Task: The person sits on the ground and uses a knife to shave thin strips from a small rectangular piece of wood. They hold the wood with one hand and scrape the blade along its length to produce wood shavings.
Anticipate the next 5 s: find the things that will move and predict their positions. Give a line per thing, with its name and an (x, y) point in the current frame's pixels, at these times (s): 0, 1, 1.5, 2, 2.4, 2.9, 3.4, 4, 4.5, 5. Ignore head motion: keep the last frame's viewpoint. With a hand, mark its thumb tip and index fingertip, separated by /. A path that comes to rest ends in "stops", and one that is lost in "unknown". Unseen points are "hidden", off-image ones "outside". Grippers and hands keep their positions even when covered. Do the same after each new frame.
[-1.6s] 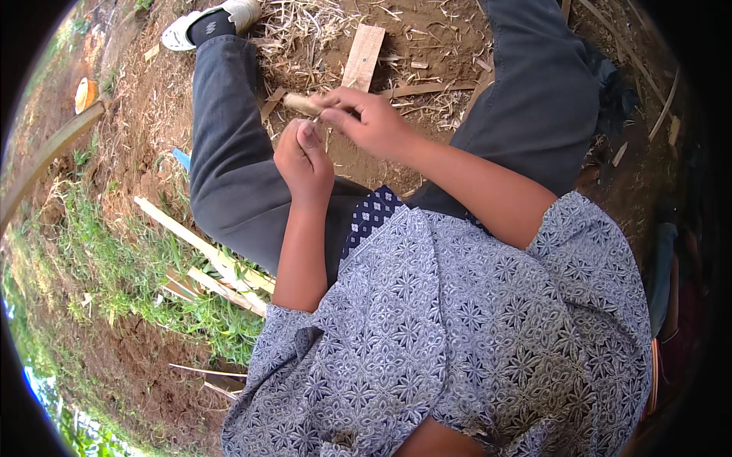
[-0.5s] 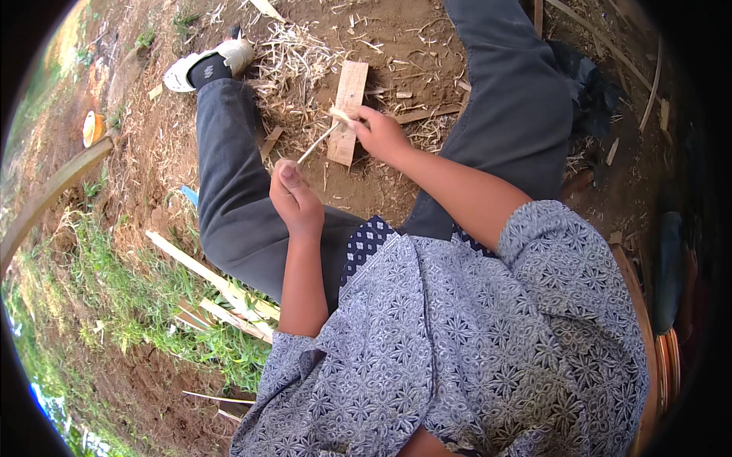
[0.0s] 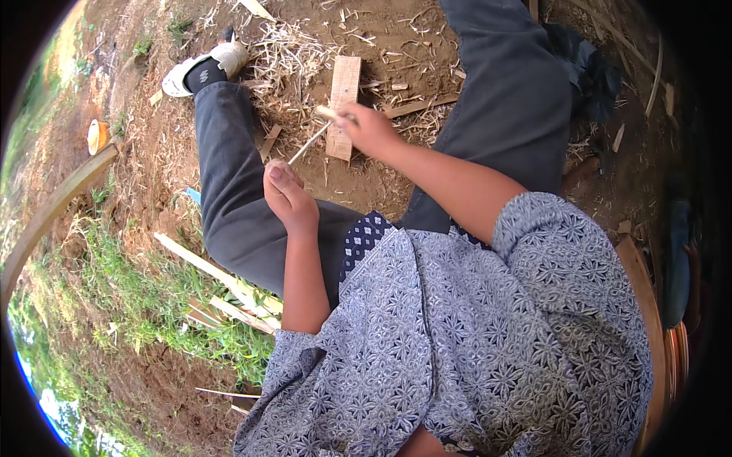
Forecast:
thin wooden stick: (307, 146) (304, 147) (305, 145) (306, 144) (303, 150) (307, 144) (291, 157) (284, 163) stops
small flat tan scraping tool: (331, 114) (333, 115) (337, 114) (335, 113) (306, 134) (338, 110) (339, 106) (349, 105) stops
left hand: (268, 167)/(293, 177) (267, 166)/(289, 177) (267, 167)/(287, 177) (270, 164)/(296, 175) (274, 162)/(301, 165) (279, 163)/(300, 158) (273, 177)/(271, 180) stops
right hand: (327, 129)/(328, 123) (325, 130)/(324, 123) (324, 133)/(324, 126) (329, 130)/(330, 123) (327, 132)/(326, 124) (352, 120)/(343, 109) (355, 115)/(344, 102) (358, 111)/(354, 100) (364, 112)/(362, 107) (361, 111)/(366, 106)

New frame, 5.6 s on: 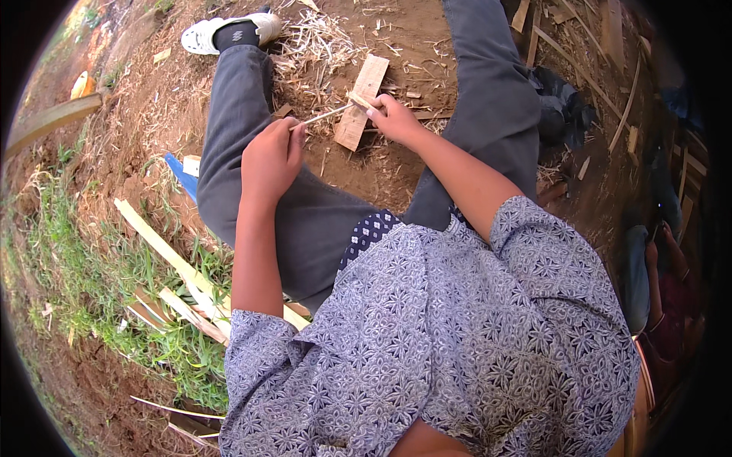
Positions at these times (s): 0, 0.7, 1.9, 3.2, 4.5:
thin wooden stick: (321, 117) (320, 117) (322, 121) (332, 133) (304, 78)
small flat tan scraping tool: (361, 103) (357, 106) (360, 105) (362, 115) (381, 8)
left hand: (301, 127)/(298, 130) (303, 125)/(299, 131) (309, 131)/(304, 135) (323, 144)/(316, 146) (307, 135)/(324, 133)
right hand: (367, 113)/(371, 109) (359, 118)/(361, 113) (360, 116)/(366, 112) (352, 126)/(367, 108) (359, 29)/(375, 13)

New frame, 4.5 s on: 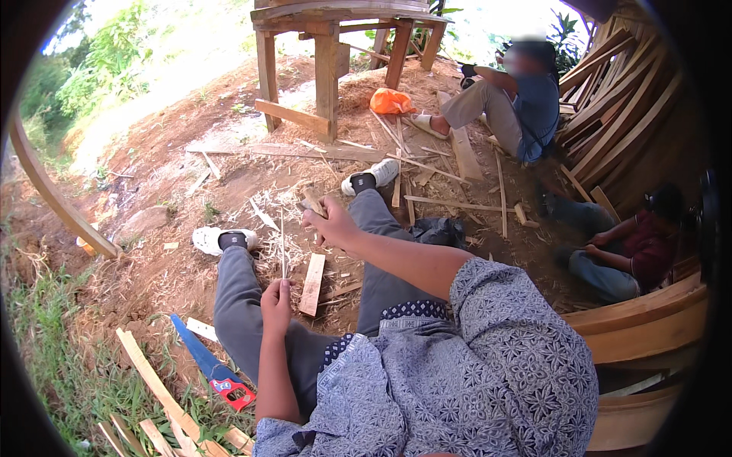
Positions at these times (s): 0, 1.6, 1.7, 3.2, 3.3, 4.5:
thin wooden stick: (284, 248) (279, 225) (282, 221) (311, 213) (309, 213) (297, 278)
small flat tan scraping tool: (313, 205) (309, 164) (314, 161) (340, 137) (332, 136) (333, 208)
left hand: (286, 280)/(296, 283) (233, 254)/(258, 264) (235, 250)/(259, 262) (281, 289)/(287, 274) (298, 291)/(299, 279) (290, 280)/(290, 276)
right hand: (306, 213)/(312, 209) (301, 177)/(306, 188) (305, 173)/(310, 186) (333, 161)/(323, 161) (325, 163)/(313, 163) (337, 206)/(333, 210)

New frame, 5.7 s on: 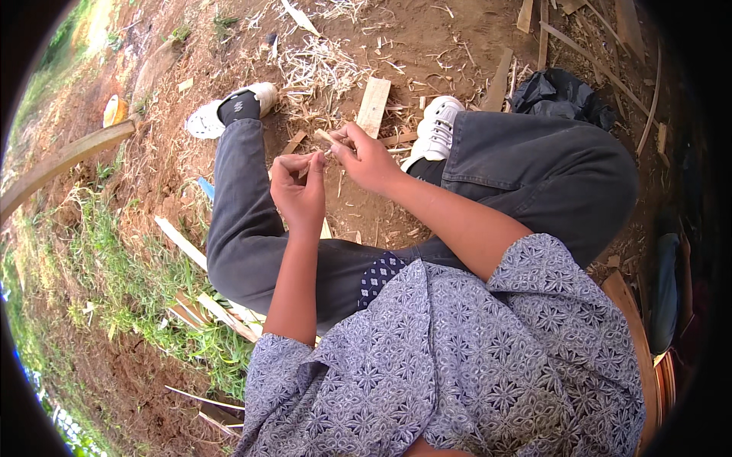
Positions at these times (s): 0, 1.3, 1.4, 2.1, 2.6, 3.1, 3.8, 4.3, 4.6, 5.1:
thin wooden stick: (326, 153) (336, 145) (340, 145) (339, 154) (337, 150) (342, 151) (335, 147) (331, 152) (322, 154) (321, 152)
small flat tan scraping tool: (329, 139) (349, 131) (349, 131) (347, 133) (349, 128) (351, 129) (358, 134) (356, 137) (330, 142) (328, 140)
left hand: (319, 156)/(308, 165) (321, 148)/(320, 145) (320, 149)/(317, 147) (327, 171)/(319, 171) (332, 164)/(324, 165) (342, 170)/(335, 171) (332, 167)/(326, 163) (326, 161)/(316, 161) stops
right hand: (343, 149)/(344, 140) (351, 136)/(355, 129) (349, 137)/(354, 129) (348, 136)/(354, 131) (353, 136)/(357, 131) (351, 132)/(356, 126) (354, 142)/(358, 139) (358, 142)/(361, 137) (343, 146)/(343, 141) (347, 143)/(341, 136)

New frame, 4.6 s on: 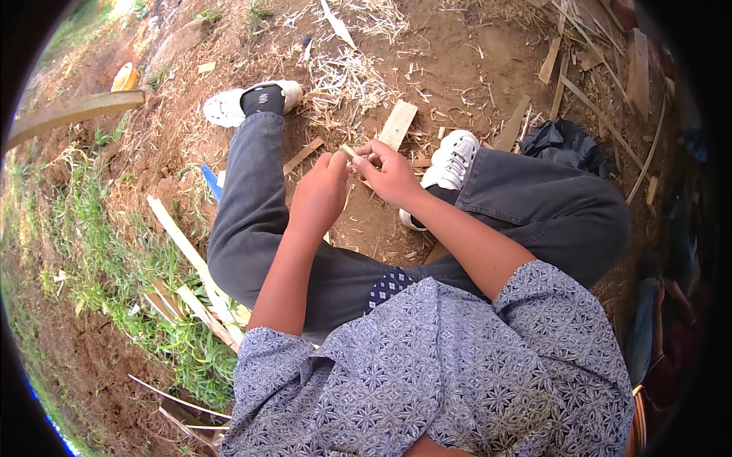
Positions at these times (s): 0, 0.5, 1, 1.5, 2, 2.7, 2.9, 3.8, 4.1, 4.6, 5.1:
small flat tan scraping tool: (352, 154) (351, 151) (354, 153) (374, 151) (379, 150) (384, 149) (349, 151) (356, 154) (346, 155) (369, 150) (380, 150)
right hand: (364, 160)/(365, 155) (369, 158)/(363, 150) (368, 164)/(364, 151) (374, 167)/(373, 154) (377, 163)/(375, 152) (380, 161)/(380, 149) (364, 161)/(361, 150) (371, 164)/(371, 154) (364, 165)/(363, 152) (367, 165)/(366, 153) (373, 162)/(374, 151)

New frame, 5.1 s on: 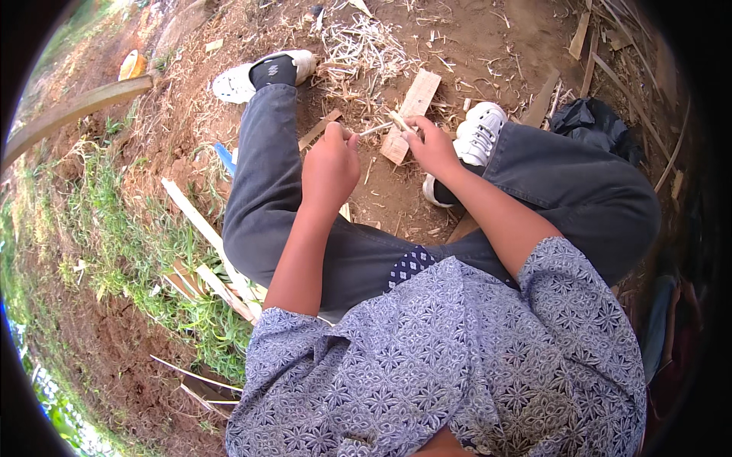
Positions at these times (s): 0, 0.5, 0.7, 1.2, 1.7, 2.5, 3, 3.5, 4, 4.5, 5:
thin wooden stick: (368, 133) (365, 133) (370, 132) (369, 134) (375, 127) (380, 117) (367, 115) (367, 112) (368, 119) (371, 134) hidden
small flat tan scraping tool: (400, 122) (382, 124) (401, 123) (387, 124) (406, 120) (407, 118) (383, 109) (374, 106) (400, 109) (419, 107) hidden
left hand: (356, 137)/(345, 139) (356, 135)/(345, 138) (357, 137)/(346, 139) (359, 139)/(349, 139) (358, 130)/(348, 132) (354, 118)/(363, 115) (346, 118)/(356, 114) (351, 114)/(361, 110) (360, 119)/(353, 126) (366, 123)/(355, 127) (373, 130)/(364, 127)
right hand: (392, 135)/(393, 123) (393, 138)/(393, 125) (394, 134)/(395, 122) (384, 139)/(382, 128) (409, 128)/(411, 119) (407, 129)/(408, 117) (384, 124)/(382, 115) (387, 121)/(384, 109) (403, 121)/(405, 114) (417, 107)/(417, 110) (413, 106)/(412, 102)

